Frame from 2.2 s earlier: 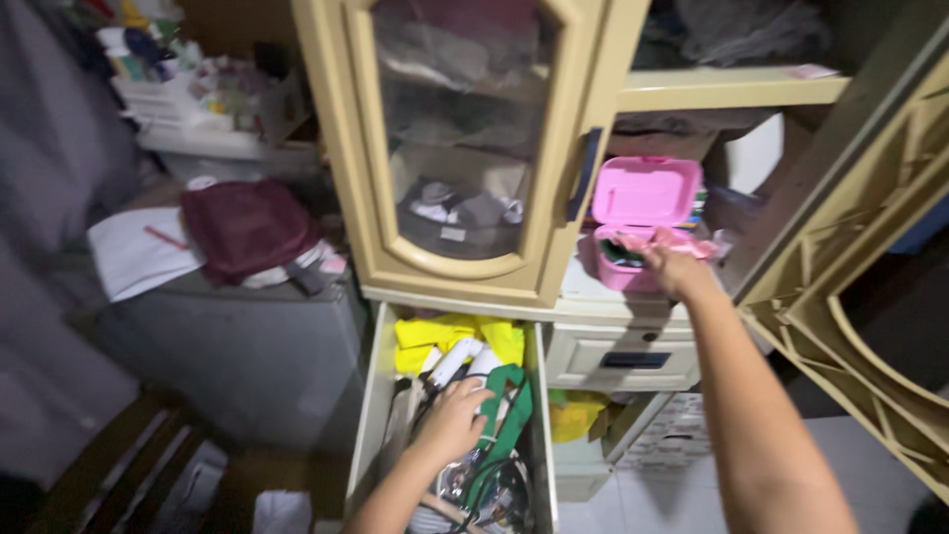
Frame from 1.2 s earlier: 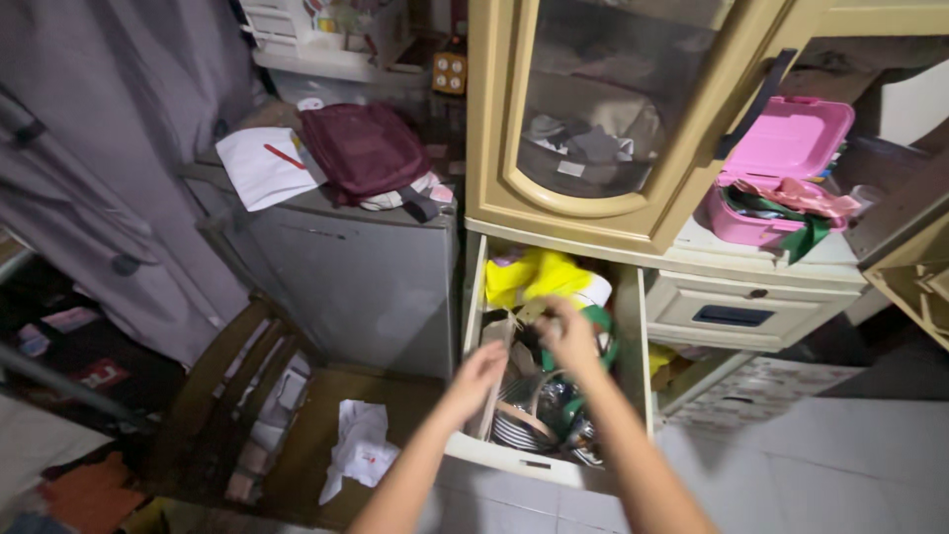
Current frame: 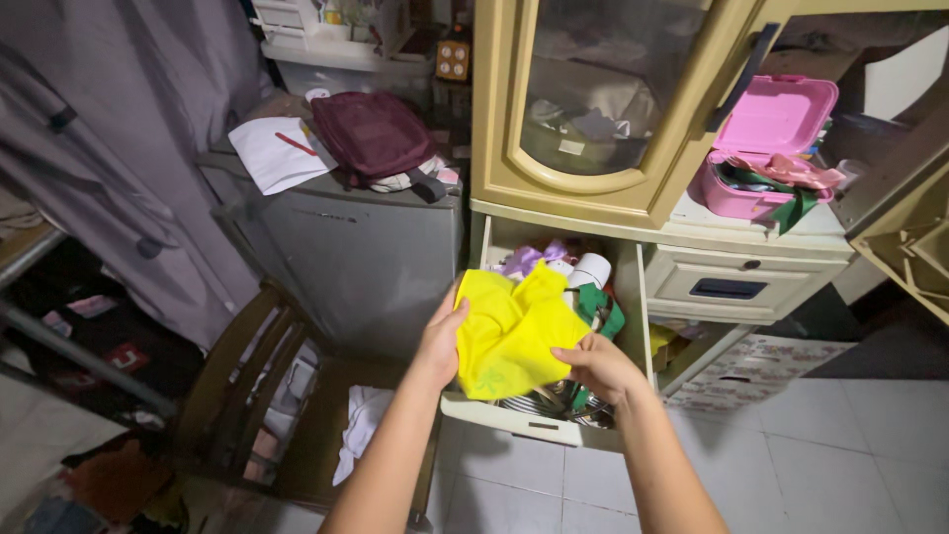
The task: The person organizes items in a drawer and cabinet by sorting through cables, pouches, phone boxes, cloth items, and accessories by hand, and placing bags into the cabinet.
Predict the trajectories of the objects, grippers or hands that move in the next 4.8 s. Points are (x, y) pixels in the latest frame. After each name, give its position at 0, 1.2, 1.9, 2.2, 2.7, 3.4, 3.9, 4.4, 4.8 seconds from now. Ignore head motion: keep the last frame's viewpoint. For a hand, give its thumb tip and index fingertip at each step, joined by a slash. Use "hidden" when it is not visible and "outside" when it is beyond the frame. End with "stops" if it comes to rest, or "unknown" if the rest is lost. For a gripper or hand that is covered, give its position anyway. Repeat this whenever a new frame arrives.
yellow cloth: (515, 334) (543, 328) (564, 324) (549, 319) (585, 351) (547, 309) (521, 345) (529, 294) (546, 299)
left hand: (461, 300)/(466, 278) (431, 273)/(442, 258) (427, 277)/(431, 257) (427, 302)/(434, 280) (556, 272)/(568, 264) (493, 255)/(489, 246) (535, 286)/(541, 265) (443, 287)/(500, 278) (501, 290)/(499, 259)
right hand: (561, 347)/(551, 342) (667, 294)/(670, 249) (703, 305)/(705, 241) (724, 291)/(725, 273) (599, 267)/(619, 270) (641, 248)/(641, 245) (562, 322)/(556, 307) (600, 266)/(585, 262) (602, 278)/(594, 270)

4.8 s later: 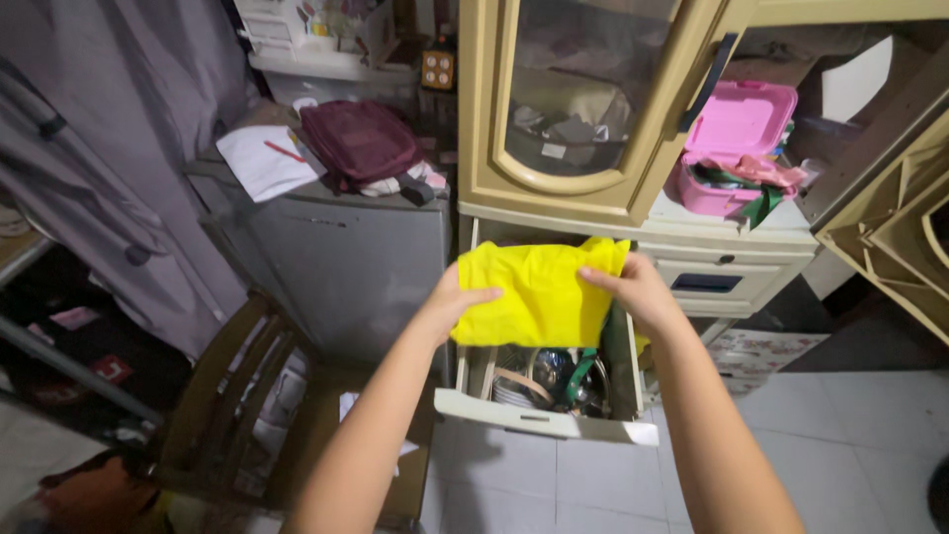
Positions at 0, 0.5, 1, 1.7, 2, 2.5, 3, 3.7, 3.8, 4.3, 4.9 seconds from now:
yellow cloth: (537, 295) (540, 277) (530, 277) (515, 296) (542, 347) (544, 378) (527, 379) stops
purple ribbon bow: (529, 253) (529, 253) (529, 253) (529, 253) (529, 253) (529, 253) (529, 253) (545, 246) (539, 241) (521, 250) (510, 291)
small pink ribbon bow: hidden hidden hidden hidden hidden hidden (554, 253) (554, 253) (554, 253) (554, 253) (561, 276)
green fabric strap: (581, 374) (581, 374) (581, 374) (581, 374) (581, 374) (596, 289) (565, 324) (561, 343) (560, 343) (551, 340) (541, 354)
cardboard piece with orange tape: hidden hidden hidden hidden hidden hidden hidden hidden hidden (549, 253) (551, 273)
left hand: (493, 287)/(490, 258) (493, 282)/(487, 262) (483, 288)/(483, 266) (518, 294)/(515, 272) (517, 332)/(522, 312) (519, 366)/(521, 367) (515, 297)/(521, 295) (535, 262)/(536, 253) (530, 256)/(531, 247) (521, 265)/(515, 251) (511, 299)/(510, 285)
right hand: (589, 274)/(582, 267) (599, 267)/(590, 246) (550, 278)/(542, 252) (537, 289)/(544, 264) (559, 345)/(563, 331) (566, 324)/(597, 300) (547, 366)/(557, 356) (534, 385)/(547, 359) (534, 384)/(547, 359) (559, 351)/(569, 331) (564, 300)/(564, 288)

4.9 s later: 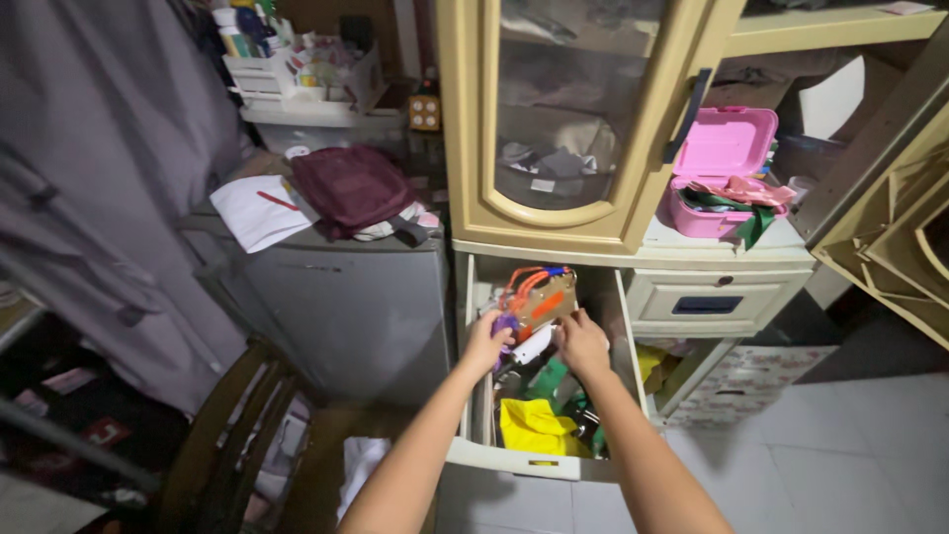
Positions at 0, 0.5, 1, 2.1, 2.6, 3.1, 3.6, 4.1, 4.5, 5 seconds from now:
yellow cloth: (537, 429) (537, 429) (537, 429) (537, 429) (537, 429) (537, 429) (537, 429) (540, 410) (537, 406) (501, 303)
purple ribbon bow: (504, 325) (484, 364) (498, 330) (703, 199) (718, 194) (733, 188) stops
small pink ribbon bow: (556, 304) (562, 321) (547, 310) (698, 180) (677, 194) (698, 170) stops
green fabric strap: (549, 381) (549, 381) (549, 381) (549, 381) (549, 381) (549, 381) (523, 384) (524, 325) (530, 316) (591, 280)
white hair dryer: (537, 344) (537, 344) (537, 344) (537, 344) (537, 344) (537, 344) (537, 344) (562, 282) (558, 271) (578, 269)
left hand: (507, 331)/(505, 316) (485, 366)/(482, 331) (511, 325)/(512, 308) (654, 280)/(650, 265) (635, 268)/(637, 258) (551, 300)/(551, 288) (496, 359)/(498, 342) (516, 400)/(520, 373) (513, 382)/(515, 362) (487, 281)/(493, 286)
right hand: (560, 329)/(560, 316) (553, 323)/(551, 323) (560, 308)/(552, 295) (726, 203)/(714, 176) (700, 213)/(679, 202) (701, 217)/(688, 202) (536, 410)/(524, 367) (551, 332)/(527, 302) (546, 326)/(532, 283) (564, 329)/(560, 316)

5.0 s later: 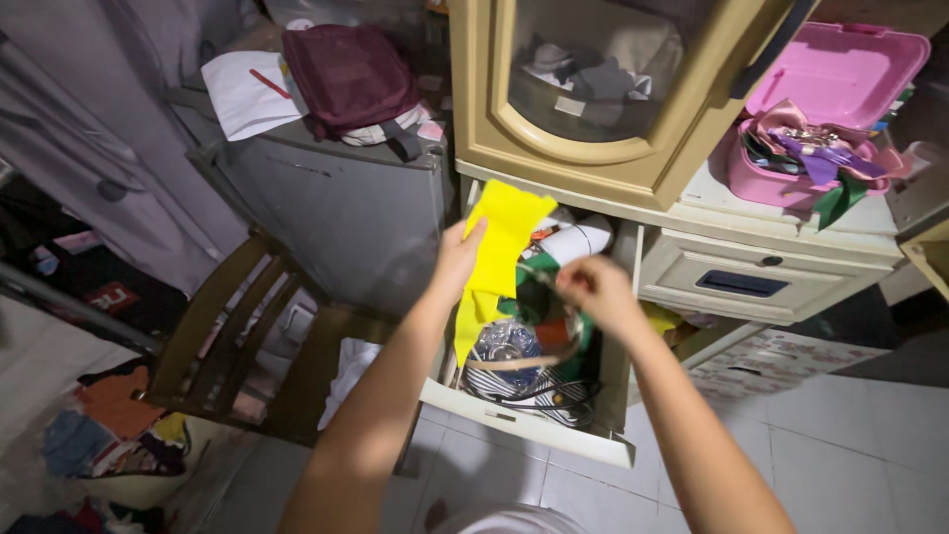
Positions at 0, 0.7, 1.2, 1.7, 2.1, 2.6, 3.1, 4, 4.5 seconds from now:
yellow cloth: (497, 252) (538, 231) stops
bunch of striped and plain headbands: (519, 371) (498, 368) (525, 308) (553, 284) (554, 286) (559, 293) (565, 348) stops
small white product box: hidden hidden (522, 379) (530, 377) (525, 360) (526, 297) (519, 295) (558, 272) (572, 284)
beige mesh zipper pouch: (474, 299) (474, 299) (474, 299) (474, 299) (474, 299) (474, 299) (474, 299) (493, 310) (496, 309)
left hand: (486, 224)/(493, 230) (507, 295)/(509, 287) (476, 354)/(470, 347) (528, 368)/(530, 357) (524, 387)/(530, 335) (521, 332)/(525, 273) (506, 292)/(522, 279) (527, 333)/(511, 325) (519, 334)/(499, 333)
right hand: (560, 295)/(559, 280) (510, 396)/(506, 345) (548, 288)/(547, 278) (588, 257)/(586, 243) (586, 267)/(584, 251) (574, 285)/(582, 258) (539, 300)/(540, 271) (565, 280)/(565, 265) (575, 296)/(584, 274)

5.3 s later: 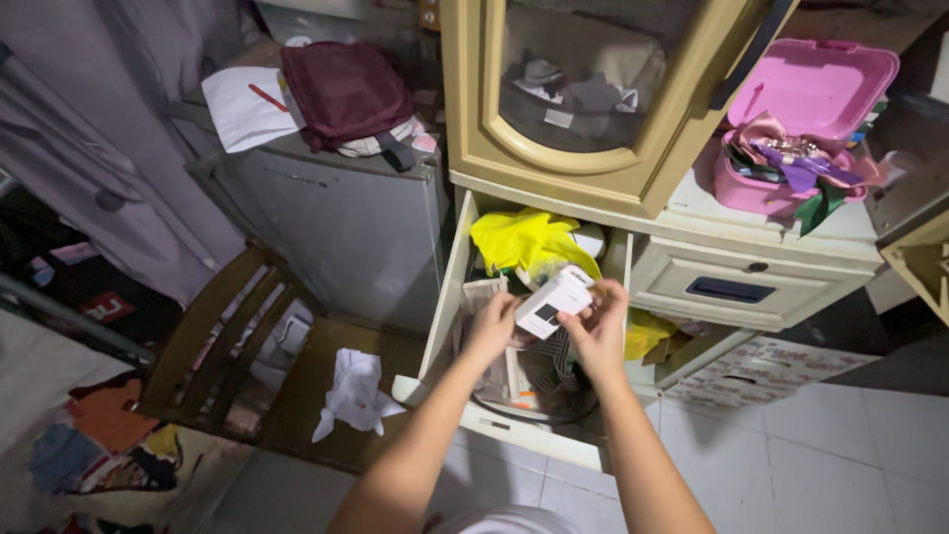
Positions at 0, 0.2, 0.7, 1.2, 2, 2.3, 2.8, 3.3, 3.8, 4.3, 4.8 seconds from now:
small white product box: (553, 301) (536, 297) (508, 301) (585, 279) (542, 336) (522, 310) (484, 325) (490, 313) (485, 258) (455, 275) (449, 288)
beige mesh zipper pouch: (489, 334) (489, 334) (489, 334) (491, 323) (490, 336) (479, 329) (472, 337) (463, 340) (464, 295) (444, 291) (437, 290)
cream printed drawstring bag: hidden hidden (535, 385) (535, 385) (535, 385) (535, 385) (535, 385) (535, 385) (535, 385) (504, 357) (494, 338)
left hand: (516, 305)/(517, 301) (492, 283)/(535, 291) (479, 283)/(496, 283) (513, 317)/(495, 312) (472, 324)/(481, 312) (483, 334)/(482, 326) (472, 341)/(472, 288) (477, 337)/(469, 279) (491, 299)/(476, 240) (450, 292)/(437, 238) (445, 302)/(435, 248)
right hand: (563, 316)/(596, 281) (550, 315)/(570, 287) (524, 320)/(536, 300) (601, 285)/(625, 263) (549, 330)/(555, 313) (532, 314)/(543, 299) (487, 311)/(492, 298) (493, 312)/(509, 281) (487, 273)/(507, 251) (501, 394)/(475, 377) (523, 361)/(509, 346)

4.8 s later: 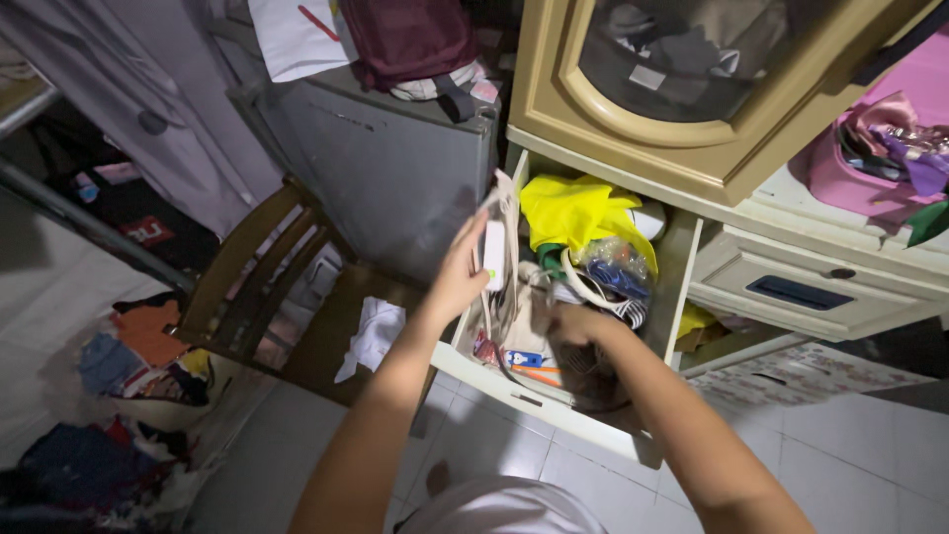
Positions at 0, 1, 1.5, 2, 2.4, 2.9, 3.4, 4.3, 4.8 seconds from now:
bunch of striped and plain headbands: (611, 289) (649, 239) (653, 239) (616, 259) stops
small white product box: (492, 255) (480, 274) (485, 277) (485, 278) (490, 280) (487, 283) (490, 277) hidden hidden
beige mesh zipper pouch: (500, 267) (483, 287) (486, 289) (485, 288) (490, 288) (495, 289) (496, 281) (507, 272) (512, 269)
cream printed drawstring bag: (531, 311) (572, 222) (576, 205) (554, 218) stops
left hand: (485, 269)/(482, 210) (465, 284)/(480, 238) (464, 287)/(479, 248) (456, 284)/(472, 269) (485, 289)/(471, 268) (497, 305)/(473, 259) (497, 298)/(479, 254) (492, 294)/(497, 251) (494, 295)/(502, 268)
right hand: (555, 336)/(540, 318) (597, 224)/(593, 213) (584, 204)/(601, 193) (545, 258)/(556, 250) (536, 248)/(531, 261) (527, 371)/(508, 346) (524, 336)/(523, 317) (589, 355)/(575, 356) (596, 288)/(582, 267)

